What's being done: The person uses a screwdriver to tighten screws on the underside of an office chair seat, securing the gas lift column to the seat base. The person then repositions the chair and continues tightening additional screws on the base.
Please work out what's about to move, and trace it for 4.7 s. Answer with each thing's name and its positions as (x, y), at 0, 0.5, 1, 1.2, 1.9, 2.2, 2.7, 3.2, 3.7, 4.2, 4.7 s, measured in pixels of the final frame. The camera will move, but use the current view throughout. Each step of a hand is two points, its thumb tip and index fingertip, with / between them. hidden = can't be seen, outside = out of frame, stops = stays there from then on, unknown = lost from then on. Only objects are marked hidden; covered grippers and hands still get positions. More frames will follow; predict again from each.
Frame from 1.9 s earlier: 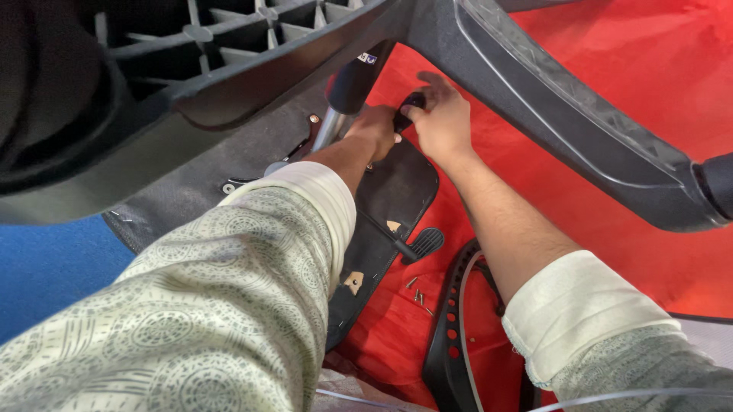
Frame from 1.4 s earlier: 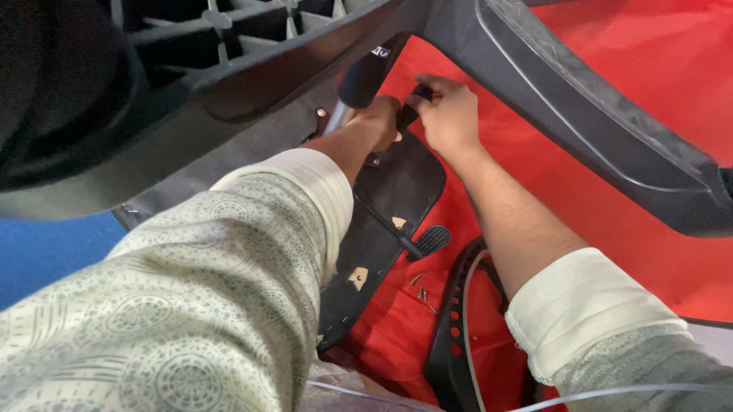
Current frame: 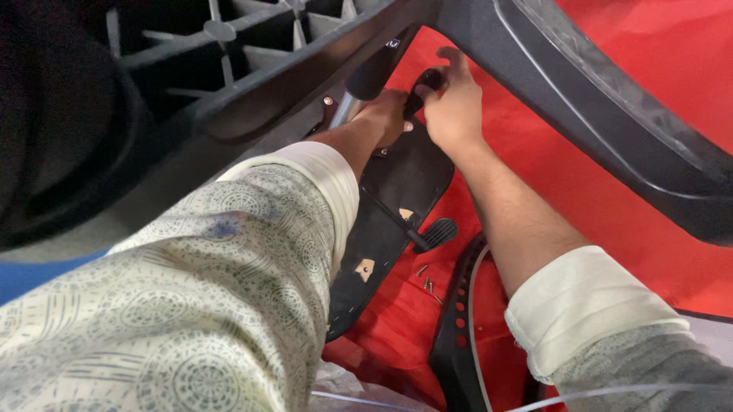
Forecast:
left hand: (406, 124)/(405, 111) (400, 101)/(400, 113) (414, 126)/(405, 108) (413, 133)/(403, 117) (408, 120)/(407, 104) (410, 117)/(411, 105) (404, 121)/(404, 105) (411, 127)/(397, 112) (400, 116)/(399, 104) (402, 123)/(401, 106) (412, 124)/(409, 104)
right hand: (422, 90)/(432, 59) (414, 93)/(425, 68) (420, 93)/(424, 60) (416, 90)/(422, 70) (421, 93)/(427, 73) (423, 96)/(429, 70) (414, 93)/(424, 58) (415, 92)/(423, 66) (405, 89)/(414, 69) (420, 92)/(422, 67) (420, 88)/(428, 58)

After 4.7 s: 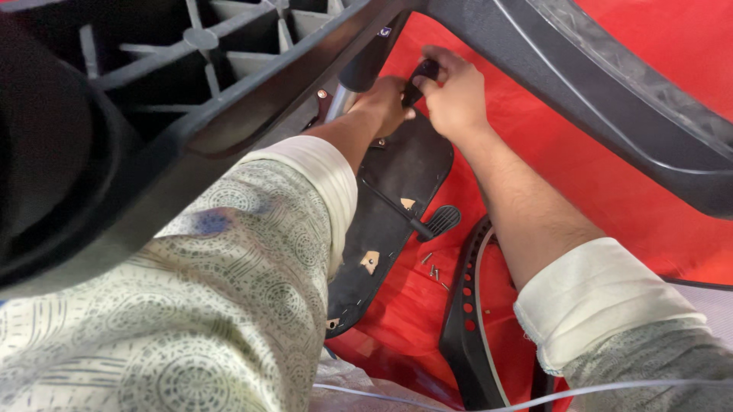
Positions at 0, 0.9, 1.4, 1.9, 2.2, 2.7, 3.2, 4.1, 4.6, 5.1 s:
left hand: (412, 116)/(408, 96) (408, 115)/(402, 98) (401, 114)/(401, 105) (398, 110)/(395, 102) (401, 110)/(399, 100) (402, 119)/(400, 100) (404, 109)/(398, 108) (407, 121)/(402, 103) (406, 130)/(392, 107) (402, 127)/(397, 103)
right hand: (418, 79)/(425, 48) (408, 78)/(411, 49) (422, 82)/(427, 57) (419, 86)/(426, 59) (419, 83)/(421, 50) (410, 88)/(418, 54) (410, 88)/(413, 69) (420, 90)/(424, 63) (416, 98)/(420, 66) (410, 90)/(413, 68)

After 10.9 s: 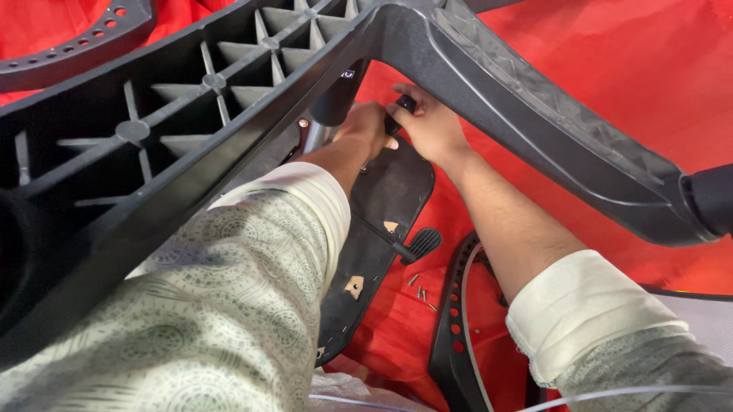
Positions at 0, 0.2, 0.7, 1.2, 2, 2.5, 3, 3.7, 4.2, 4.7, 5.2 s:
left hand: (392, 145)/(385, 124) (393, 145)/(385, 127) (388, 130)/(384, 128) (389, 141)/(387, 123) (387, 143)/(383, 126) (382, 142)/(381, 128) stops

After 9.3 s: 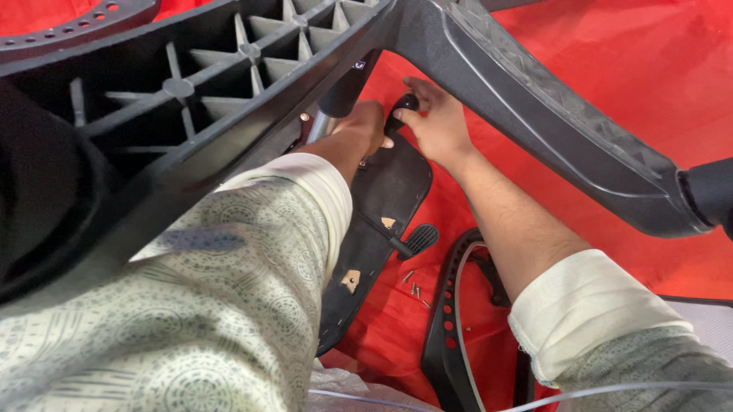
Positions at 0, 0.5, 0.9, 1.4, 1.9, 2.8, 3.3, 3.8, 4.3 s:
right hand: (398, 115)/(405, 83) (396, 115)/(397, 94) (405, 115)/(408, 86) (398, 121)/(399, 89) (398, 123)/(407, 92) (389, 119)/(391, 97) (391, 124)/(388, 97) (390, 121)/(393, 89) (397, 122)/(411, 100)

